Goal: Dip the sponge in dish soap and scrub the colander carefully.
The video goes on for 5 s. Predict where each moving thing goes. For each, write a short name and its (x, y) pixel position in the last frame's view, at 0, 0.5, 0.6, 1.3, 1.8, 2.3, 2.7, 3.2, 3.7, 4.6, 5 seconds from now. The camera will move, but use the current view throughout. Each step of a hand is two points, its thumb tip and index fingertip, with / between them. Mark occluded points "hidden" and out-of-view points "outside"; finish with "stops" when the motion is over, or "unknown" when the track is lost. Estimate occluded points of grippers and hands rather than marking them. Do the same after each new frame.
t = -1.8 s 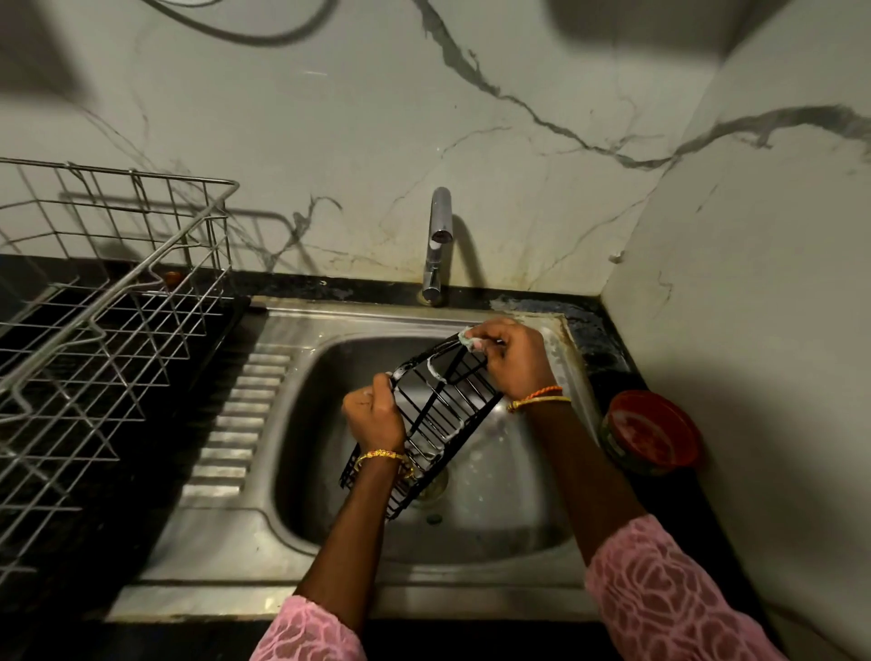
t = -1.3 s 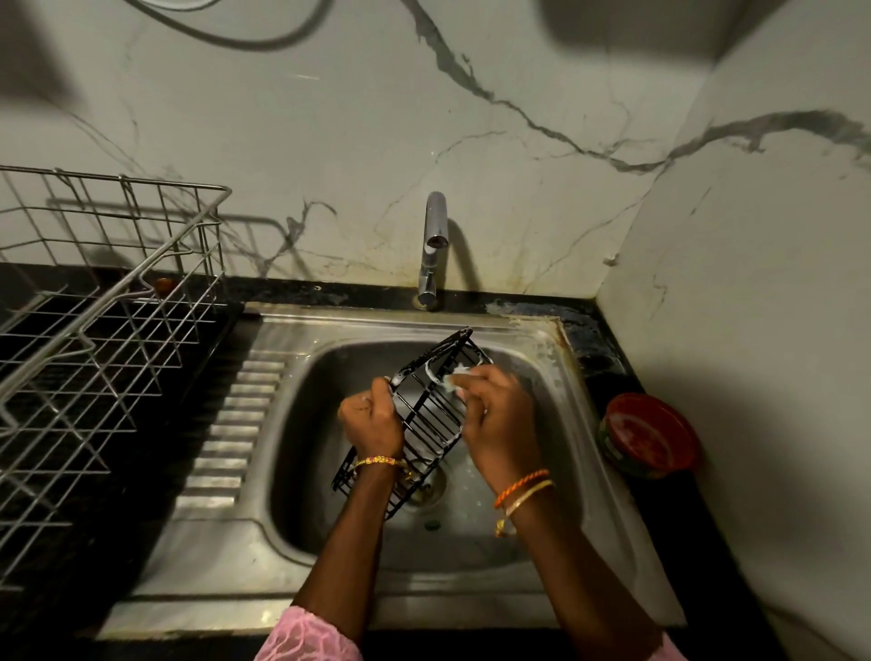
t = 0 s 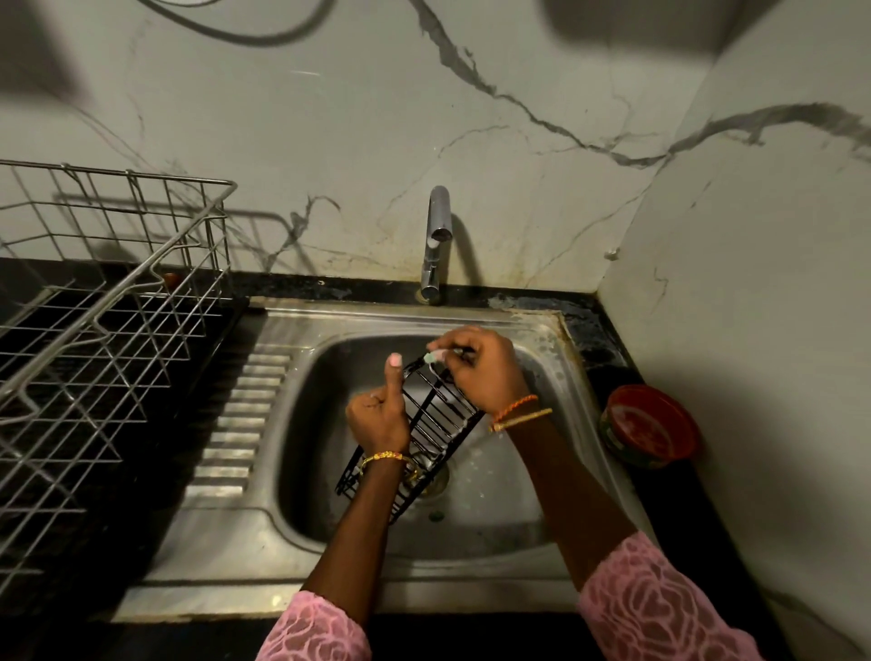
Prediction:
black wire basket: (418, 431) (427, 419) (428, 420) (412, 422) (433, 382) (435, 377) (438, 383) (436, 385) (434, 380) (429, 386) (428, 392)
small soapy green sponge: (438, 357) (462, 391) (454, 387) (449, 348) (465, 334) (449, 350) (466, 352) (510, 361) (483, 363) (463, 335) (464, 343)
left hand: (395, 358)/(390, 413) (397, 357)/(391, 412) (398, 357)/(393, 412) (433, 323)/(436, 340) (421, 306)/(416, 339) (426, 309)/(420, 344) (433, 316)/(427, 352) (423, 327)/(415, 364) (416, 320)/(411, 362) (413, 326)/(403, 363) (416, 332)/(406, 370)
right hand: (442, 354)/(432, 348) (468, 397)/(455, 391) (458, 388)/(447, 381) (460, 352)/(446, 346) (464, 334)/(461, 323) (465, 349)/(450, 340) (470, 360)/(464, 351) (499, 364)/(504, 344) (492, 367)/(487, 356) (470, 336)/(465, 328) (470, 345)/(463, 337)

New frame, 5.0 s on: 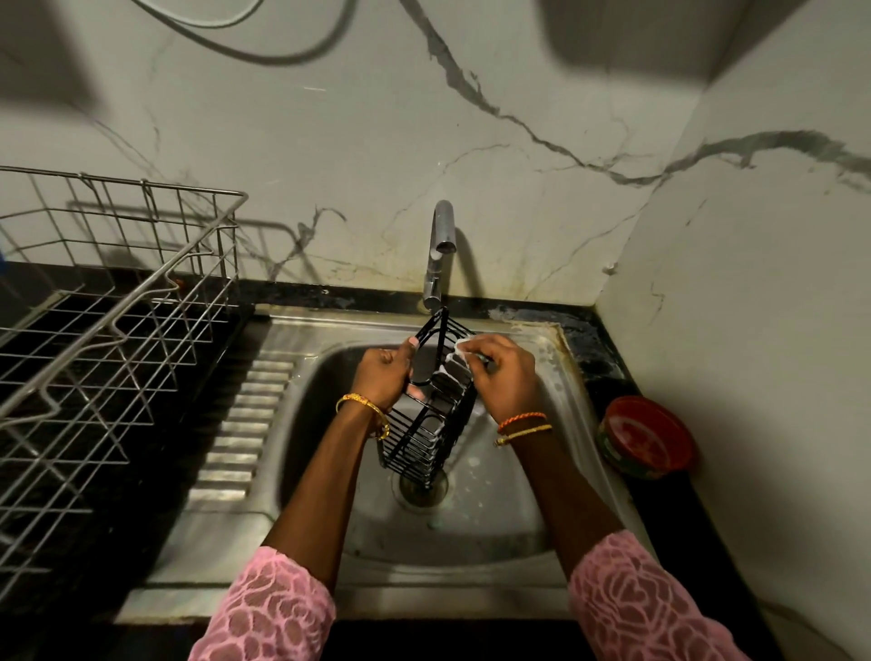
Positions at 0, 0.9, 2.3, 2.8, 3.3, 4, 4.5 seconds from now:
black wire basket: (430, 399) (443, 402) (460, 421) (448, 431) (447, 444) (444, 430) (444, 435)
small soapy green sponge: (465, 352) (496, 362) (487, 363) (485, 369) (465, 427) (450, 433) (457, 438)
left hand: (419, 340)/(409, 377) (433, 360)/(418, 402) (433, 335)/(445, 376) (417, 344)/(436, 392) (410, 372)/(422, 421) (385, 383)/(395, 423) (387, 383)/(397, 427)
right hand: (472, 354)/(465, 346) (492, 361)/(490, 354) (496, 369)/(486, 361) (483, 368)/(477, 358) (466, 430)/(461, 423) (452, 434)/(451, 427) (458, 445)/(455, 436)

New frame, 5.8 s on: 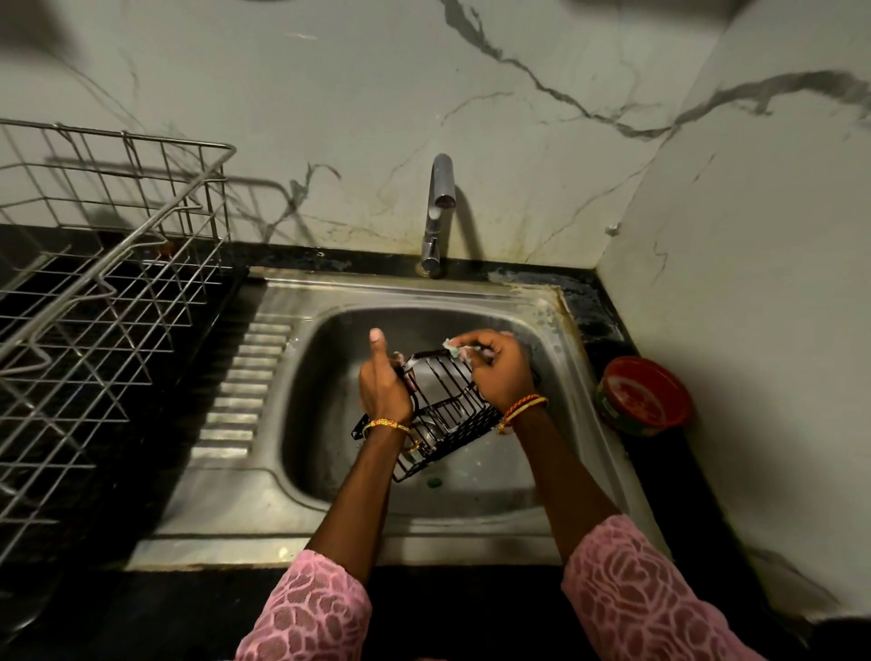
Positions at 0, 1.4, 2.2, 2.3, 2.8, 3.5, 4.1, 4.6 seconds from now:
small soapy green sponge: (456, 349) (428, 366) (447, 394) (446, 390) (457, 409) (464, 381) (476, 394) (466, 370)
left hand: (375, 328)/(409, 363) (405, 347)/(398, 388) (393, 343)/(390, 380) (394, 344)/(392, 382) (389, 351)/(387, 383) (393, 348)/(391, 381) (394, 356)/(397, 382) (406, 341)/(409, 378)
right hand: (465, 353)/(448, 343) (444, 371)/(427, 364) (456, 397)/(443, 393) (454, 392)/(442, 387) (466, 419)/(458, 411) (458, 375)/(460, 373) (472, 393)/(475, 392) (465, 374)/(459, 358)

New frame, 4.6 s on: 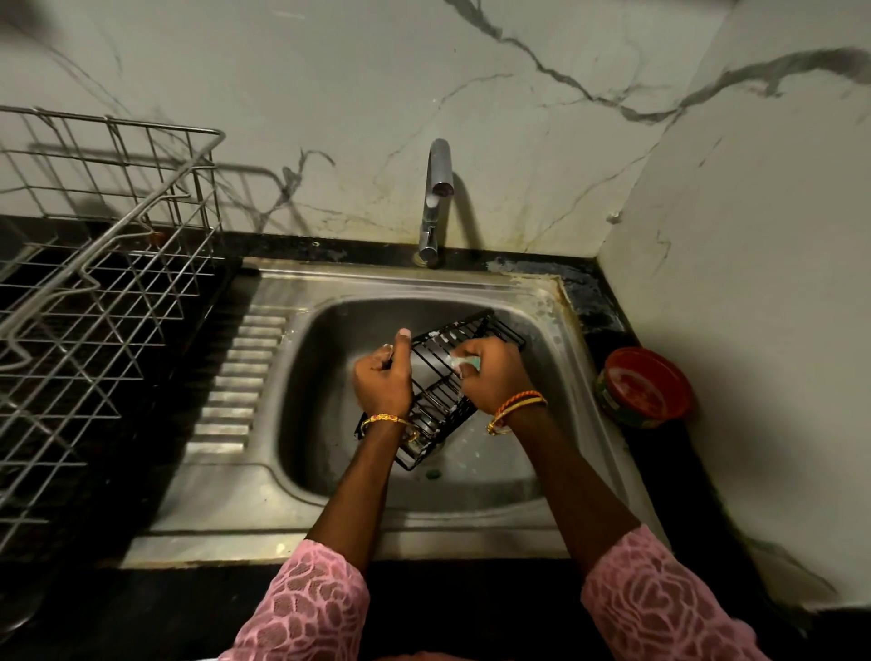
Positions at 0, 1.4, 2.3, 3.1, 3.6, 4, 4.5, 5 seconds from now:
black wire basket: (440, 387) (456, 367) (455, 373) (454, 373) (452, 372) (456, 381) (453, 385) (441, 382)
small soapy green sponge: (465, 363) (443, 355) (481, 391) (482, 348) (471, 363) (464, 363) (461, 366) (477, 391)
left hand: (403, 334)/(407, 371) (418, 324)/(422, 372) (430, 342)/(425, 381) (425, 342)/(421, 380) (421, 342)/(421, 381) (429, 344)/(425, 386) (433, 349)/(425, 390) (409, 349)/(409, 384)
right hand: (464, 367)/(458, 350) (438, 355)/(435, 352) (471, 385)/(466, 385) (477, 347)/(473, 340) (465, 360)/(464, 361) (458, 361)/(456, 358) (456, 363)/(451, 362) (475, 386)/(468, 384)

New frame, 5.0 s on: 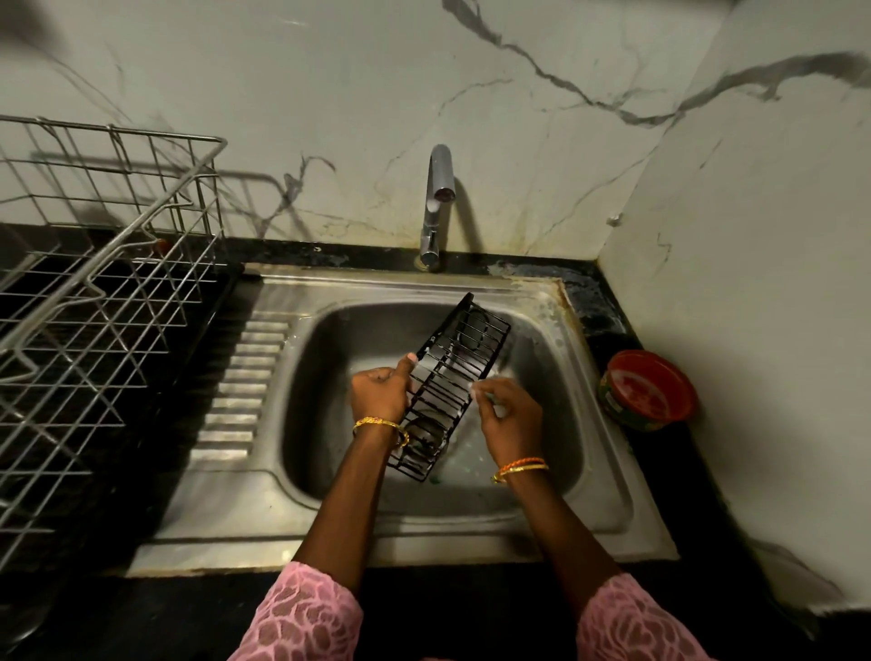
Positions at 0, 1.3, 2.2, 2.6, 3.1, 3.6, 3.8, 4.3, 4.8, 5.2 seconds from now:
black wire basket: (444, 386) (444, 388) (437, 383) (433, 382) (426, 361) (428, 366) (429, 370) (446, 374) (463, 376) (460, 363)
small soapy green sponge: (480, 394) (455, 328) (467, 312) (451, 329) (438, 344) (449, 353) (454, 357) (458, 342) (481, 347) (485, 343)
left hand: (412, 353)/(412, 388) (373, 335)/(408, 377) (416, 349)/(408, 386) (404, 344)/(405, 379) (393, 331)/(385, 364) (395, 332)/(385, 363) (394, 337)/(384, 367) (411, 344)/(404, 378) (433, 343)/(425, 377) (419, 317)/(418, 368)
right hand: (478, 390)/(471, 387) (468, 329)/(454, 325) (481, 313)/(461, 307) (457, 336)/(442, 326) (446, 349)/(433, 343) (449, 361)/(440, 359) (452, 360)/(441, 355) (453, 348)/(449, 346) (479, 355)/(472, 354) (482, 347)/(472, 343)

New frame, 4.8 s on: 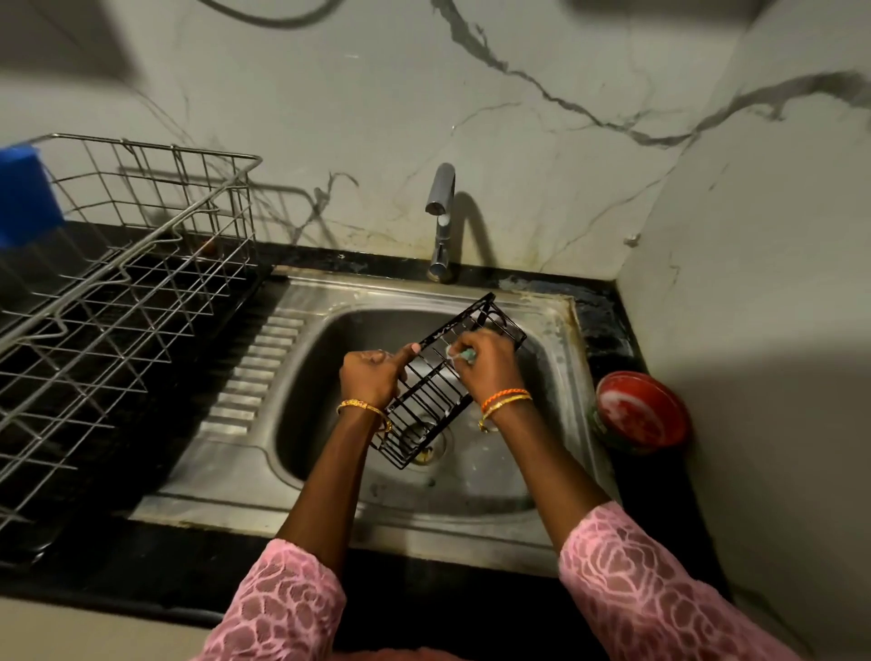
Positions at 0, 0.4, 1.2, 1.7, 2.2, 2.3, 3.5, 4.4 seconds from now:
black wire basket: (441, 380) (442, 368) (434, 387) (428, 383) (413, 392) (411, 390) (401, 380) (398, 386)
small soapy green sponge: (464, 354) (467, 350) (427, 345) (425, 344) (425, 359) (419, 355) (418, 333) (440, 360)
left hand: (417, 346)/(404, 377) (405, 321)/(402, 369) (398, 332)/(382, 377) (424, 330)/(390, 381) (407, 337)/(378, 389) (403, 337)/(376, 388) (394, 326)/(369, 376) (399, 333)/(370, 378)
right hand: (462, 362)/(455, 361) (464, 355)/(454, 350) (438, 356)/(426, 351) (433, 353)/(422, 347) (434, 370)/(422, 361) (428, 366)/(416, 358) (426, 336)/(420, 327) (446, 363)/(437, 356)

